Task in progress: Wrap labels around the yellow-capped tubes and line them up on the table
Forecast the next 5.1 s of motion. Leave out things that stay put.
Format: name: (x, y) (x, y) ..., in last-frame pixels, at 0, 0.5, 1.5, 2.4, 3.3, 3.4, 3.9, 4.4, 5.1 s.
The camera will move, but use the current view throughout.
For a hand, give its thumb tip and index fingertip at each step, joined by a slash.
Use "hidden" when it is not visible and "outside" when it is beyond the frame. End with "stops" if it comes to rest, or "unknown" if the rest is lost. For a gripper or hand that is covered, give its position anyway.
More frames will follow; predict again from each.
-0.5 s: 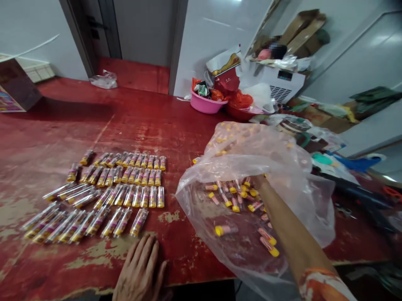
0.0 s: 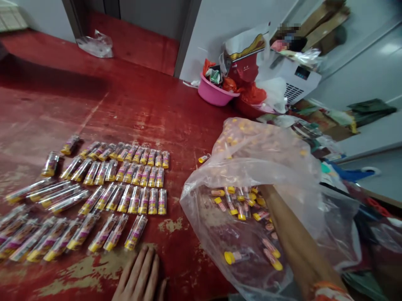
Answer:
bunch of printed label sleeves: (354, 257) (354, 257) (354, 257) (324, 236) outside outside outside outside outside
heap of yellow-capped tubes: hidden (243, 194) (251, 204) stops
left hand: (161, 276)/(160, 257) (161, 279)/(164, 258) (248, 273)/(255, 247) (234, 251)/(247, 240) outside outside outside outside outside/(250, 300)

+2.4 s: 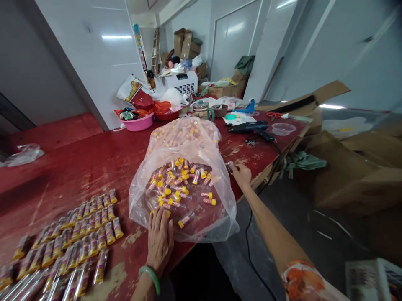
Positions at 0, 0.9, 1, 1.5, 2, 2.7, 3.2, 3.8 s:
bunch of printed label sleeves: (230, 167) (174, 240) (171, 239) (170, 251) (172, 260) (165, 258) (170, 256) (172, 254)
left hand: (169, 223)/(169, 210) (168, 247)/(173, 234) (166, 249)/(172, 236) (164, 254)/(170, 238) (164, 258)/(171, 243) (156, 257)/(165, 243) (166, 253)/(170, 241) (169, 250)/(174, 240)
right hand: (232, 165)/(233, 168) (176, 245)/(173, 244) (174, 245)/(172, 236) (175, 247)/(166, 241) (175, 250)/(167, 249) (169, 249)/(163, 245) (176, 244)/(169, 245) (179, 243)/(171, 243)

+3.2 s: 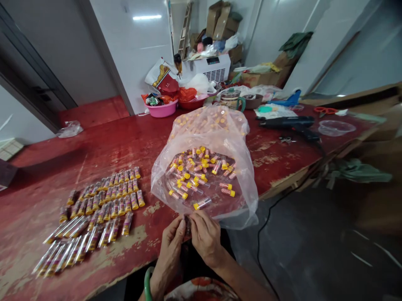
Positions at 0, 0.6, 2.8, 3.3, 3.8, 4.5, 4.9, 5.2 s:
bunch of printed label sleeves: (188, 227) (190, 226) (189, 227) (183, 232) (183, 224) (201, 221) (198, 226) (196, 230)
small strip of printed label sleeves: hidden hidden hidden hidden (194, 209) (244, 187) (271, 174) (270, 175)
right hand: (195, 218)/(188, 218) (197, 218)/(190, 216) (197, 221)/(192, 218) (187, 221)/(187, 223) (201, 204)/(202, 202) (200, 229)/(197, 236) (275, 169)/(279, 173) unknown

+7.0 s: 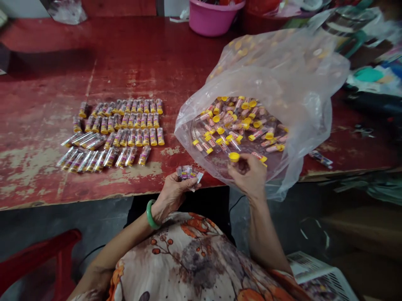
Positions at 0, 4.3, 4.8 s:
bunch of printed label sleeves: (189, 176) hidden (205, 180)
clear yellow-capped tube: (236, 160) hidden (246, 188)

